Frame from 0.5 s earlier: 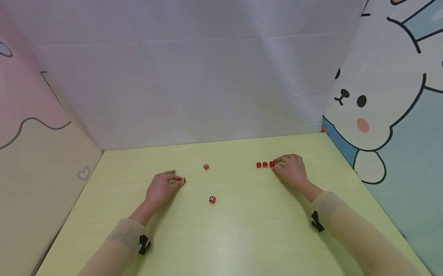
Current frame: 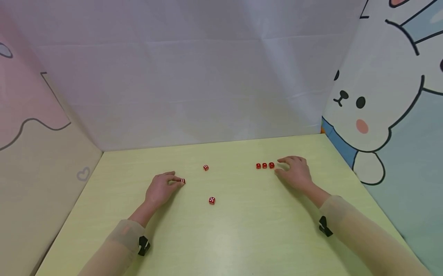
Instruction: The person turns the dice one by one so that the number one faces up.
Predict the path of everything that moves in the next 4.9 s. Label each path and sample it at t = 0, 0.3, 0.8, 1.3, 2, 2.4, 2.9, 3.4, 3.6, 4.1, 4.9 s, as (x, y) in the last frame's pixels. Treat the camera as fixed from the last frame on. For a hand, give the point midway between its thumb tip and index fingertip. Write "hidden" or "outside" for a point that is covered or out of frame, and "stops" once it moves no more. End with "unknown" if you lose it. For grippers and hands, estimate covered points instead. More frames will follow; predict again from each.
right hand: (276, 166) (278, 168) (277, 168) (273, 171) (264, 178) (253, 182) (236, 193) (223, 200) (219, 201) (212, 201) (213, 200)

